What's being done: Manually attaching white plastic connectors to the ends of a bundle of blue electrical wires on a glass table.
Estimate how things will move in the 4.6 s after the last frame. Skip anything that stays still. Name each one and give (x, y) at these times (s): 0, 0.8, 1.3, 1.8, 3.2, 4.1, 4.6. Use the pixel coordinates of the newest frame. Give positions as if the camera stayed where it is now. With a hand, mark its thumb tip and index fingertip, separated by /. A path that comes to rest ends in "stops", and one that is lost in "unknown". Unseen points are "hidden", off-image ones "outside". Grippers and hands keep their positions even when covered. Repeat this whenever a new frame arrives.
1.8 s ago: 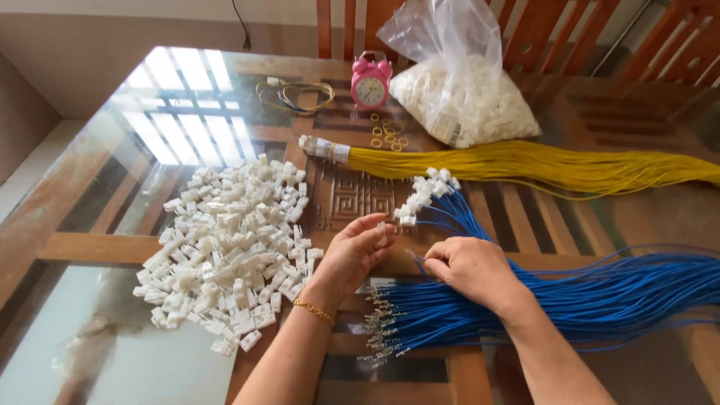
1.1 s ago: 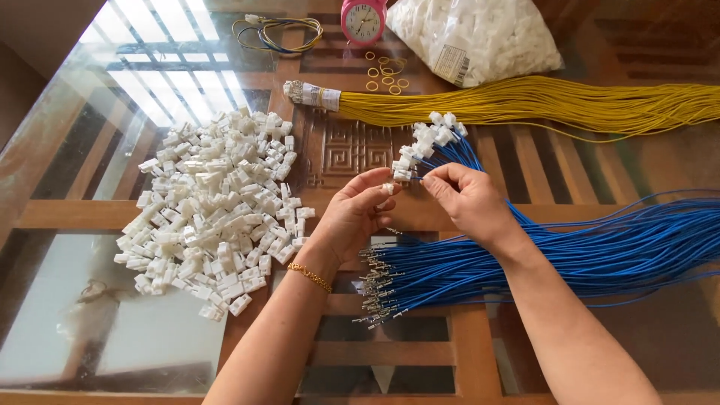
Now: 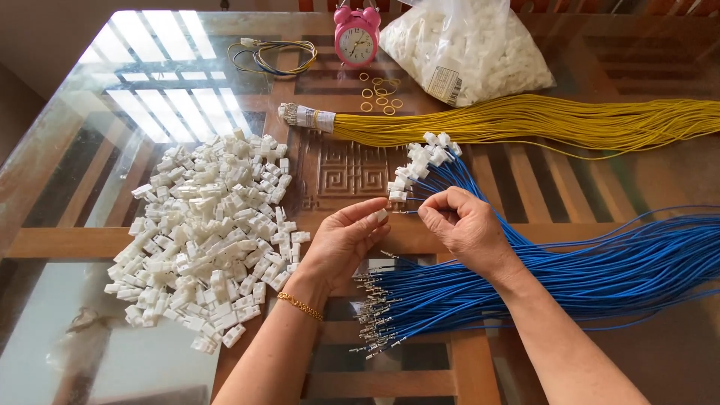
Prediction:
white plastic connector: (380, 215) (387, 217) (384, 217) (388, 219) (393, 219) stops
right hand: (421, 212)/(422, 213) (417, 218)/(417, 217) (410, 222)/(411, 222) stops

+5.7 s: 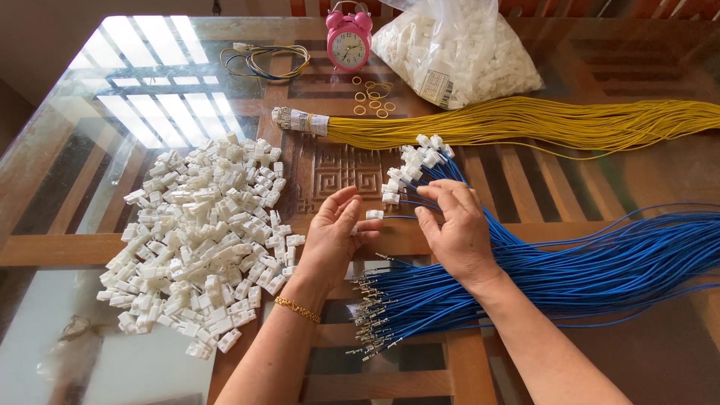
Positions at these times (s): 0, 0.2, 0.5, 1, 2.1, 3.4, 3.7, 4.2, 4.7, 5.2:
white plastic connector: hidden hidden hidden hidden hidden (352, 213) (365, 217) (380, 220) stops
small bunch of blue wires: hidden hidden hidden (408, 272) (411, 243) (429, 215) (438, 213) (443, 218) stops
left hand: (355, 201)/(357, 190) (348, 198)/(352, 186) (348, 197)/(356, 191) (409, 286)/(400, 263) (388, 246)/(385, 227) (361, 212)/(356, 194) (370, 214)/(373, 195) (384, 227)/(385, 205) (380, 223)/(385, 207) (378, 222)/(384, 207)
right hand: (420, 208)/(419, 191) (395, 252)/(400, 249) (397, 267)/(402, 270) (415, 271)/(412, 276) (429, 254)/(425, 255) (413, 225)/(412, 225) (419, 217)/(418, 217) (419, 223)/(419, 222) (417, 227)/(419, 222) (423, 222)/(422, 226)

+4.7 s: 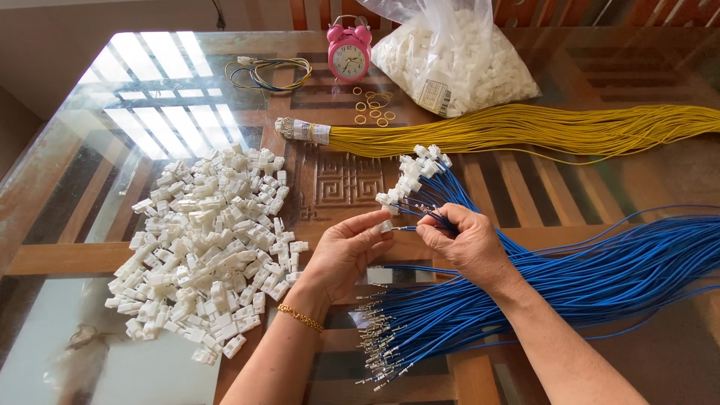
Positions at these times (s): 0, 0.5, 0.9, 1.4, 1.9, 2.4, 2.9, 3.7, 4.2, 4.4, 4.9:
white plastic connector: (386, 226) (385, 226) (383, 226) (387, 227) (393, 231) (394, 230) (397, 230) (390, 226) (387, 243) stops
small bunch of blue wires: (443, 223) (445, 223) (441, 226) (441, 227) (436, 231) (434, 230) (433, 231) (435, 225) (443, 211) (438, 213) (435, 209)
left hand: (381, 228)/(386, 211) (379, 226)/(385, 211) (378, 227)/(384, 212) (380, 229)/(386, 212) (386, 234)/(392, 219) (390, 233)/(394, 219) (395, 232)/(398, 217) (388, 229)/(386, 208) (311, 261)/(304, 238) (310, 258)/(305, 246) (371, 240)/(384, 239)
right hand: (417, 230)/(419, 226) (423, 225)/(422, 230) (419, 228)/(421, 238) (420, 232)/(423, 238) (414, 238)/(419, 240) (414, 237)/(417, 239) (410, 237)/(413, 239) (412, 223)/(413, 223) (423, 213)/(421, 208) (421, 216)/(420, 207) (428, 214)/(422, 214)

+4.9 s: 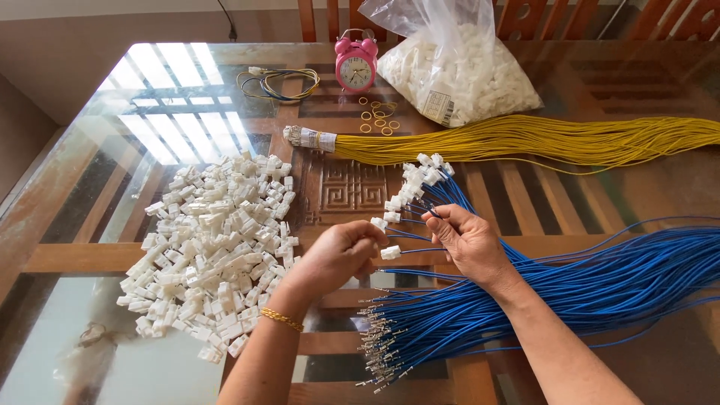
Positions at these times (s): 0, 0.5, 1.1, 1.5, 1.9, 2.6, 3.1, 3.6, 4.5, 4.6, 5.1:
small bunch of blue wires: (436, 215) (416, 238) (421, 241) (431, 252) (421, 257) (395, 236) (397, 246) (401, 270) stops
left hand: (373, 244)/(386, 244) (411, 243)/(417, 225) (402, 233)/(409, 231) (400, 240)/(406, 236) (394, 245)/(399, 243) (394, 236)/(397, 232) (385, 228)/(388, 223) (367, 237)/(377, 219) (377, 222)/(379, 218) (377, 222)/(379, 218) (380, 220)/(383, 222)
right hand: (429, 219)/(423, 219) (414, 234)/(401, 253) (425, 249)/(427, 241) (432, 225)/(439, 201) (450, 211)/(442, 208) (405, 231)/(402, 245) (407, 238)/(402, 249) (403, 259)/(404, 263) (399, 250)/(400, 246) stops

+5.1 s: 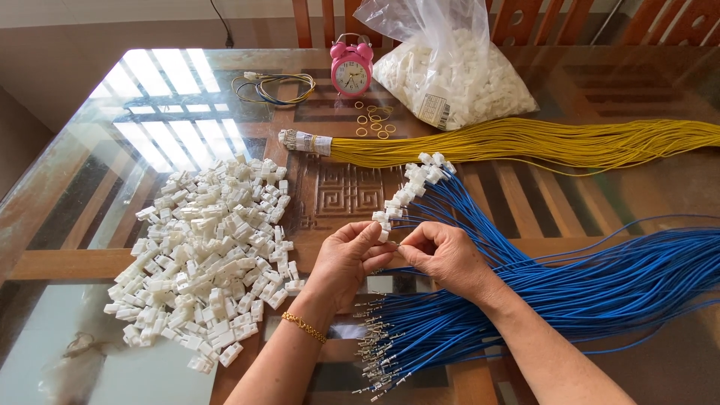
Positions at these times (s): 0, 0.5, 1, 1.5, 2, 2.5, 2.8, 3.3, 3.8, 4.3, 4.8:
single blue wire: (397, 247) (399, 247) (398, 248) (400, 245) (404, 227) (404, 227) hidden hidden hidden hidden hidden
left hand: (376, 222)/(379, 225) (383, 225)/(382, 230) (393, 232)/(388, 235) (394, 230)/(389, 232) (356, 211)/(348, 201) (296, 239)/(299, 229) (287, 250)/(282, 244) (359, 221)/(356, 212) (362, 215)/(368, 215) (368, 215)/(373, 219) (377, 223)/(379, 225)
right hand: (400, 251)/(398, 248) (400, 250)/(398, 252) (396, 251)/(396, 253) (400, 245)/(399, 249) (429, 221)/(431, 210) (396, 254)/(399, 258) (404, 241)/(407, 242) (402, 240)/(399, 239) (399, 237)/(395, 242) stops

